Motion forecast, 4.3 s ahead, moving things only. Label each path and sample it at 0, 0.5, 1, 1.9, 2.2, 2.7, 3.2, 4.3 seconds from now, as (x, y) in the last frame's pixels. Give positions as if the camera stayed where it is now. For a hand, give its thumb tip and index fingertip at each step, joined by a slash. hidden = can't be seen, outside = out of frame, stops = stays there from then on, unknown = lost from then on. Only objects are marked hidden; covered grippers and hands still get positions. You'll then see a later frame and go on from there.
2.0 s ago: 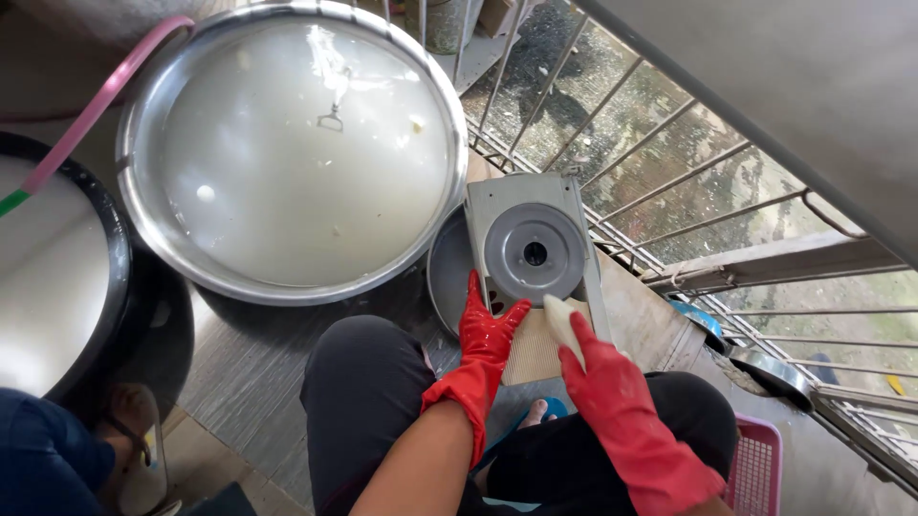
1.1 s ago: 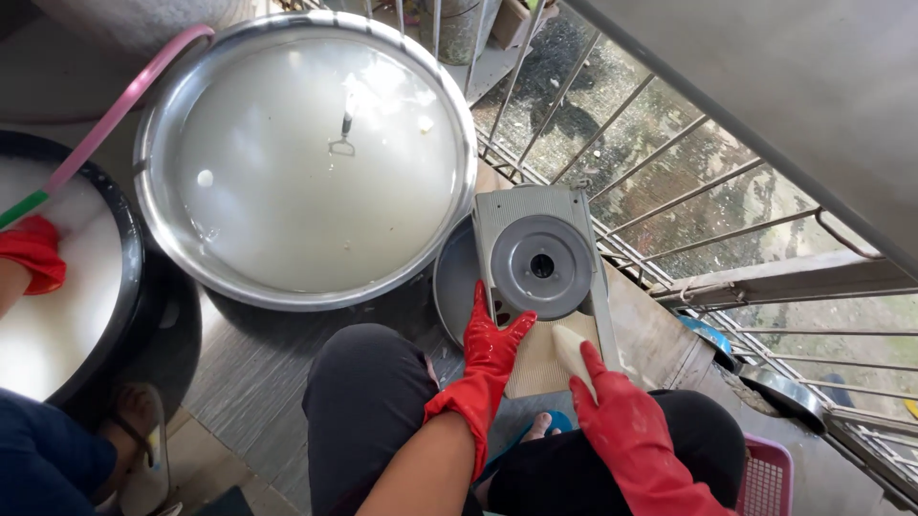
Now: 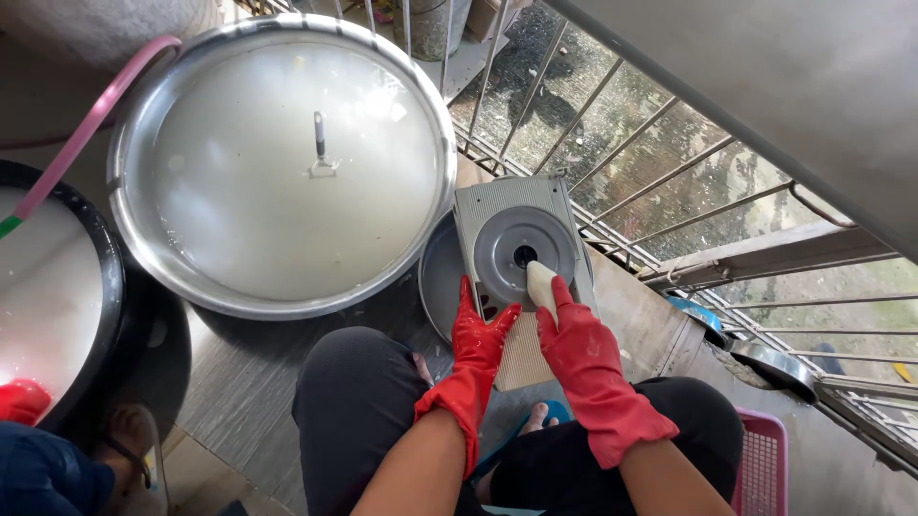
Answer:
peeled white vegetable piece: (541, 288) (550, 299) (548, 316) (544, 321) (540, 285) (544, 286) (546, 298) (554, 339)
right hand: (546, 311)/(559, 283) (552, 319)/(569, 293) (549, 342)/(571, 314) (545, 345)/(567, 318) (541, 301)/(558, 284) (544, 301)/(561, 283) (546, 312)/(565, 294) (555, 360)/(577, 333)

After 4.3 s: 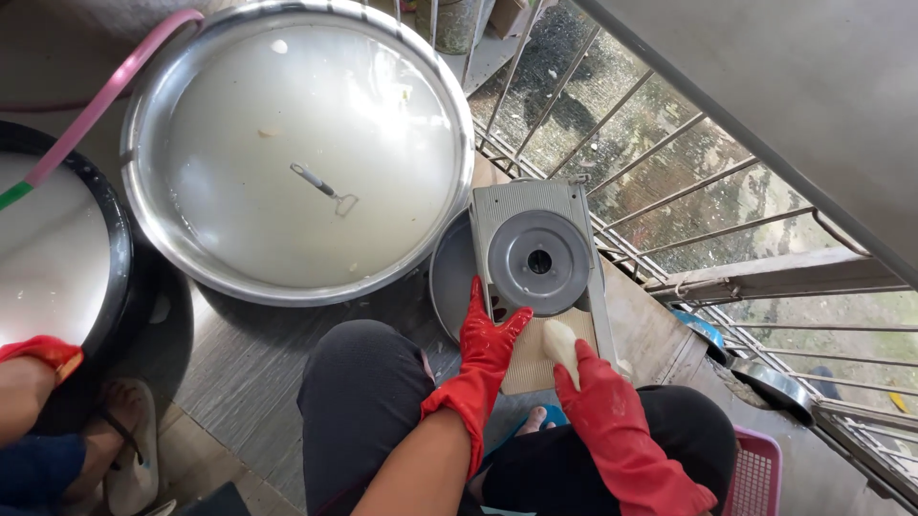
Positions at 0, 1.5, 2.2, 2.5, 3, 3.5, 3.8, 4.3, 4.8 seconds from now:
peeled white vegetable piece: (561, 347) (560, 316) (553, 294) (555, 349) (556, 318) (550, 297) (557, 347) (557, 336) (555, 315)
right hand: (560, 369)/(584, 342) (561, 344)/(574, 315) (549, 324)/(575, 297) (559, 383)/(577, 351) (552, 346)/(575, 320) (547, 325)/(561, 299) (559, 383)/(574, 346) (560, 367)/(576, 341) (553, 347)/(566, 319)

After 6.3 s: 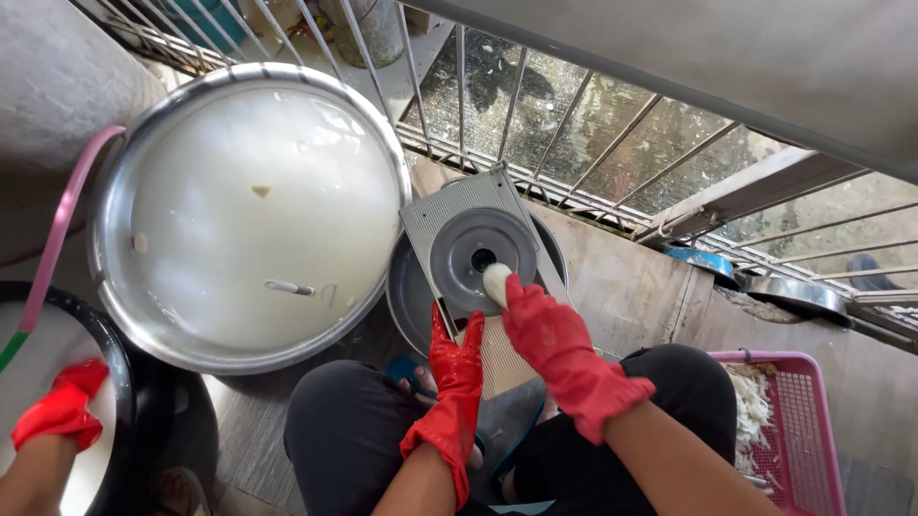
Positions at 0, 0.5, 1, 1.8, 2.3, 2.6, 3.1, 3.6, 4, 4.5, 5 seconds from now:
peeled white vegetable piece: (498, 284) (508, 299) (524, 322) (502, 292) (507, 312) (489, 283) (487, 280) (498, 295) (488, 269) (490, 277) (492, 289)
left hand: (479, 311)/(435, 303) (481, 309)/(437, 300) (482, 308)/(438, 301) (479, 327)/(443, 301) (485, 312)/(440, 299) (483, 313)/(445, 298) (481, 312)/(455, 303) (482, 316)/(440, 303) stops
right hand: (511, 315)/(514, 283) (522, 329)/(519, 296) (533, 354)/(538, 319) (522, 323)/(517, 292) (529, 345)/(521, 313) (503, 310)/(500, 283) (500, 308)/(501, 282) (505, 325)/(510, 294) (495, 294)/(502, 263) (498, 303)/(506, 278) (497, 314)/(503, 288)

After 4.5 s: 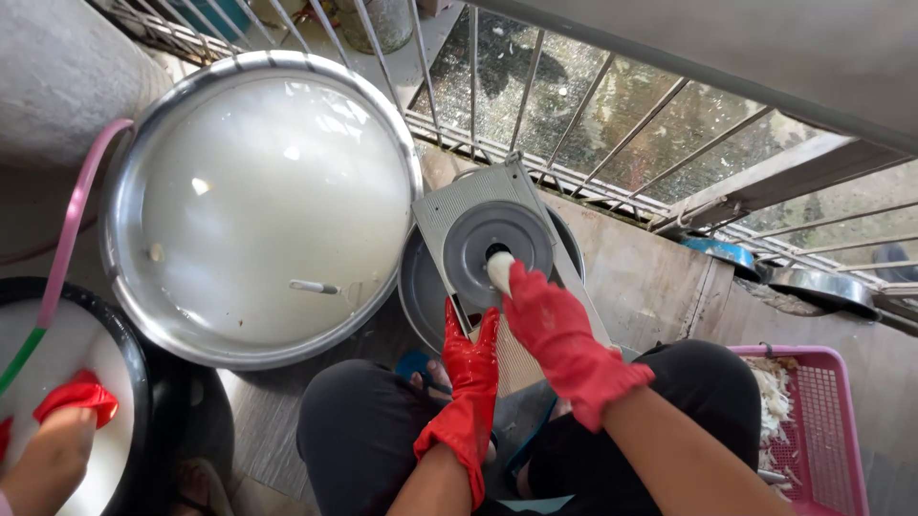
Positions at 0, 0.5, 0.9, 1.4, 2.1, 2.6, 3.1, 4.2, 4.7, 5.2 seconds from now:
peeled white vegetable piece: (501, 272) (503, 284) (497, 276) (501, 279) (526, 310) (510, 300) (502, 286) (507, 276) (513, 282) (533, 323)
left hand: (496, 309)/(450, 297) (493, 309)/(448, 299) (489, 305)/(450, 298) (495, 307)/(450, 298) (492, 305)/(451, 297) (491, 307)/(457, 298) (492, 304)/(449, 298) (492, 304)/(449, 297) (483, 309)/(473, 310) (498, 301)/(492, 306)
right hand: (509, 299)/(517, 273) (508, 310)/(514, 283) (504, 302)/(509, 283) (509, 316)/(519, 295) (527, 337)/(537, 308) (512, 324)/(519, 300) (505, 310)/(514, 287) (482, 295)/(516, 282) (514, 305)/(521, 277) (559, 356)/(552, 322)

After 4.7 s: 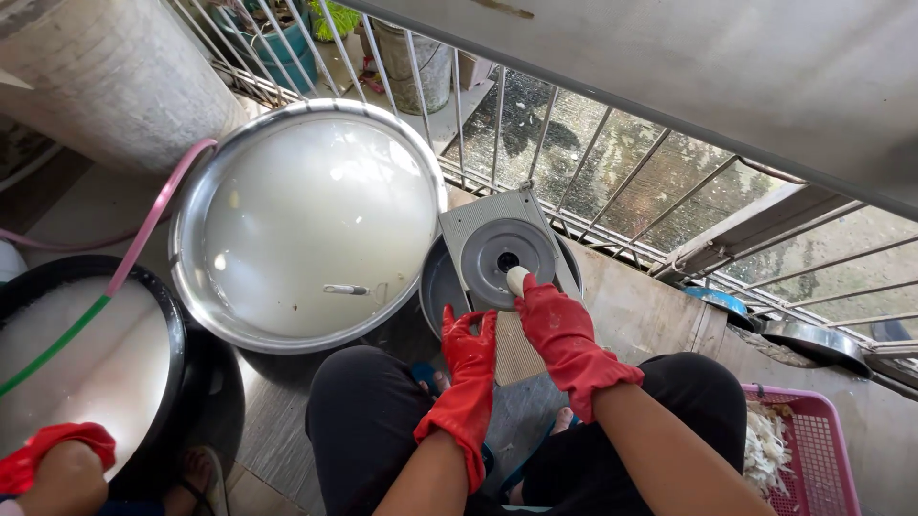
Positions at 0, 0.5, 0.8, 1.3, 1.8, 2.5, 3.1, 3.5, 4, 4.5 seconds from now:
peeled white vegetable piece: (518, 282) (533, 326) (514, 281) (514, 289) (521, 303) (518, 290) (510, 288) (509, 280) (516, 291) (520, 296)
left hand: (490, 309)/(482, 312) (504, 306)/(498, 312) stops
right hand: (517, 300)/(525, 280) (555, 356)/(550, 326) (522, 299)/(526, 285) (522, 310)/(525, 291) (530, 326)/(531, 309) (522, 309)/(526, 302) (515, 307)/(519, 294) (512, 298)/(519, 288) (515, 306)/(524, 295) (519, 313)/(528, 303)

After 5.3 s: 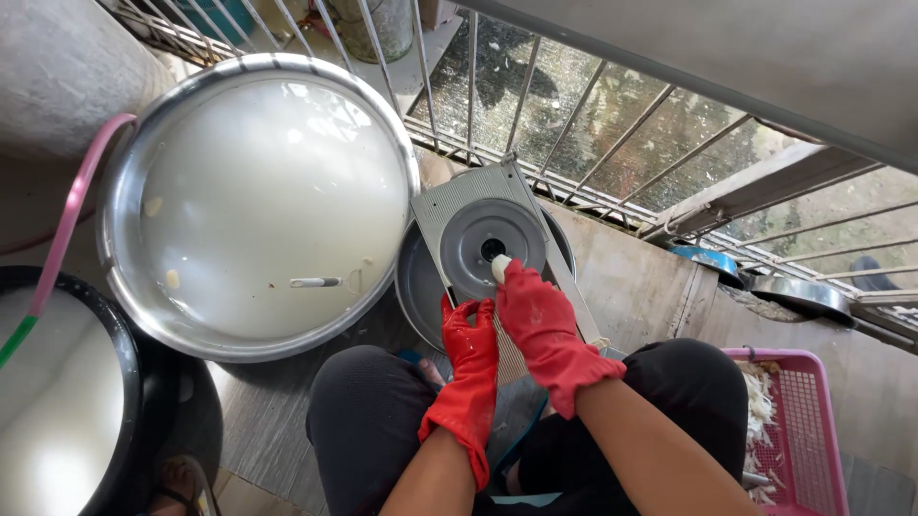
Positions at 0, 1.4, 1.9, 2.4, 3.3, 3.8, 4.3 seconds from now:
peeled white vegetable piece: (501, 269) (508, 276) (514, 292) (519, 315) (515, 302) (501, 267) (531, 301)
right hand: (502, 287)/(511, 275) (508, 291)/(515, 281) (515, 304)/(521, 298) (517, 326)/(528, 324) (502, 319)/(522, 284) (507, 289)/(505, 266) (526, 320)/(531, 272)

